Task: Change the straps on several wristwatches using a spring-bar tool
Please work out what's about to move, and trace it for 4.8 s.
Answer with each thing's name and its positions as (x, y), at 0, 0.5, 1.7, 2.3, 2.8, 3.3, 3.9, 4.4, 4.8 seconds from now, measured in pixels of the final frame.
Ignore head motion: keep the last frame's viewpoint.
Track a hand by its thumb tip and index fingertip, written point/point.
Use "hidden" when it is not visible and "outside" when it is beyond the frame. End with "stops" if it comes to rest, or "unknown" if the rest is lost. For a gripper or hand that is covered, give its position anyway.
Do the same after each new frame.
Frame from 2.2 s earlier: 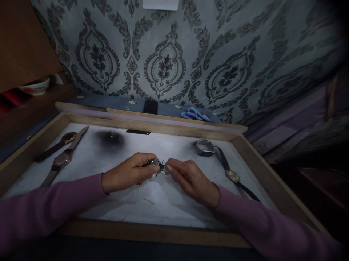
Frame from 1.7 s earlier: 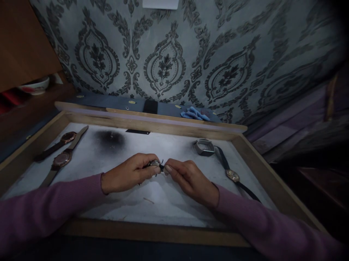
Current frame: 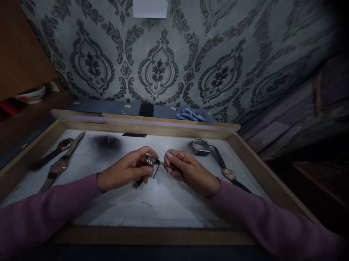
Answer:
small silver watch with black strap: (149, 159) (151, 161) (152, 164) (155, 159) (156, 158) (156, 156) (156, 154) (158, 153) (155, 158)
left hand: (157, 168)/(158, 162) (157, 166)/(157, 165) (154, 169)/(157, 159) (154, 164)/(150, 172) (155, 162)/(155, 172) (154, 161)/(153, 172) (153, 159)/(153, 169) (158, 158)/(155, 168) (162, 158)/(168, 157)
right hand: (164, 152)/(167, 165) (164, 152)/(168, 166) (159, 164)/(153, 174) (161, 162)/(152, 168) (163, 158)/(153, 163) (163, 155)/(155, 158) (170, 146)/(165, 158) (171, 146)/(171, 160) (176, 148)/(175, 163)

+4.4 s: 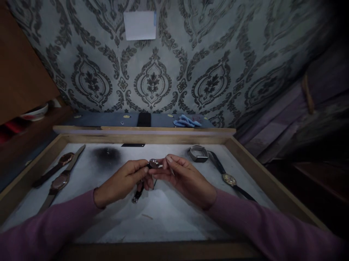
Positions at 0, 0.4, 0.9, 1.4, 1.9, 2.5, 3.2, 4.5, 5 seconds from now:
small silver watch with black strap: (155, 164) (151, 169) (156, 173) (155, 179) (150, 170) (153, 169) (152, 170) (152, 176) (151, 179)
left hand: (155, 169)/(153, 179) (158, 170)/(165, 167) (152, 166)/(162, 163) (163, 183)/(160, 181) (158, 173)/(152, 176) (160, 171)/(155, 173) (158, 170)/(157, 180) (160, 180)/(159, 189) (159, 181)/(157, 190)
right hand: (166, 157)/(167, 170) (169, 159)/(170, 174) (175, 173)/(168, 188) (169, 170)/(165, 184) (172, 162)/(163, 170) (161, 169)/(160, 183) (164, 172)/(159, 185) (163, 176)/(162, 191) (161, 179)/(165, 193)

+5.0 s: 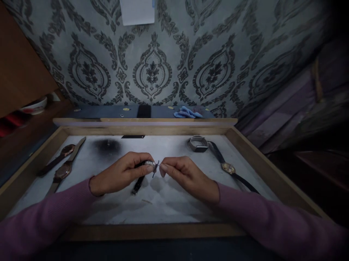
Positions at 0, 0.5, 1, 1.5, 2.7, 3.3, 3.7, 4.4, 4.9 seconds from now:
small silver watch with black strap: (151, 166) (150, 167) (149, 165) (149, 167) (146, 152) (146, 150) (162, 146) (160, 164) (162, 154)
black strap piece with buckle: (137, 186) (137, 186) (137, 186) (137, 186) (137, 186) (137, 186) (137, 186) (145, 174) (157, 157)
left hand: (158, 167)/(156, 176) (156, 169)/(154, 178) (156, 167)/(156, 176) (156, 169)/(154, 177) (149, 155)/(151, 153) (152, 154)/(148, 148) (173, 155)/(160, 151) (141, 176)/(138, 177) (158, 162)/(154, 162)
right hand: (160, 165)/(164, 179) (162, 170)/(162, 179) (158, 162)/(163, 178) (164, 171)/(164, 180) (163, 158)/(161, 163) (164, 159)/(159, 158) (160, 146)/(153, 152) (157, 157)/(160, 168) (158, 151)/(160, 160)

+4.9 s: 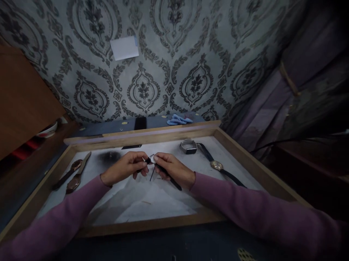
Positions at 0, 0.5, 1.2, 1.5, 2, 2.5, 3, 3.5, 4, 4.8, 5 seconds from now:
small silver watch with black strap: (154, 159) (150, 162) (150, 164) (150, 166) (150, 166) (151, 168) (149, 171) (153, 170) stops
black strap piece with buckle: (147, 160) (140, 156) (137, 162) (139, 166) (138, 165) (139, 166) (139, 170) (147, 169) (141, 169) (142, 168) (144, 168)
left hand: (150, 165)/(149, 166) (144, 158)/(143, 160) (144, 163)/(142, 168) (143, 166)/(141, 171) (143, 166)/(143, 167) (145, 169)/(146, 173) (148, 172)/(142, 182) (148, 170)/(147, 176) stops
right hand: (150, 157)/(153, 164) (149, 164)/(151, 164) (148, 165)/(150, 166) (150, 168)/(150, 170) (150, 168)/(149, 171) (150, 169)/(154, 173) (149, 172)/(151, 175) (152, 174)/(151, 175) (147, 172)/(152, 173) (151, 172)/(154, 173) (151, 172)/(155, 172)

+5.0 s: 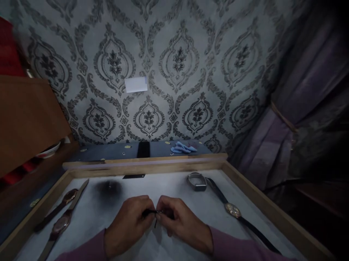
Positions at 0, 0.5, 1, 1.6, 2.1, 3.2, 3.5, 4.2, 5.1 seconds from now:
small silver watch with black strap: (160, 213) (160, 211) (159, 221) (160, 213) (163, 205) (164, 207) (167, 204) (157, 212) (160, 206)
black strap piece with buckle: (148, 212) (144, 219) (142, 230) (145, 230) (147, 213) (145, 209) (149, 201) (146, 217) (150, 200)
left hand: (153, 216)/(153, 222) (151, 211)/(155, 228) (153, 227)/(154, 232) (154, 215)/(151, 223) (158, 221)/(157, 218) (156, 211)/(160, 212) (144, 202)/(153, 193) (156, 213)/(153, 219) (147, 197)/(153, 196)
right hand: (156, 217)/(160, 217) (154, 217)/(159, 214) (153, 225)/(157, 224) (155, 216)/(159, 218) (155, 207)/(160, 209) (161, 209)/(161, 210) (166, 203)/(164, 207) (160, 216)/(156, 220) (154, 207)/(156, 212)

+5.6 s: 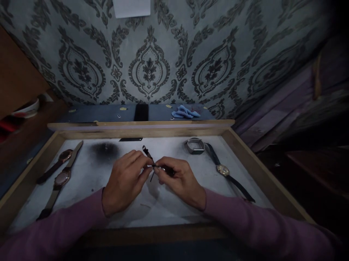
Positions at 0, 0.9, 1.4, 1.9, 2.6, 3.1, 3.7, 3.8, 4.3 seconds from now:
black strap piece with buckle: (148, 154) (149, 157) (151, 155) (148, 155) (144, 160) stops
left hand: (150, 166)/(152, 169) (148, 171)/(150, 174) (149, 156)/(147, 164) (154, 160)/(153, 164) (157, 166)/(151, 167) (155, 168)/(151, 167) stops
right hand: (154, 169)/(155, 175) (155, 172)/(154, 176) (158, 166)/(159, 169) (156, 167)/(159, 170) (153, 171)/(156, 172) (152, 172)/(155, 174) stops

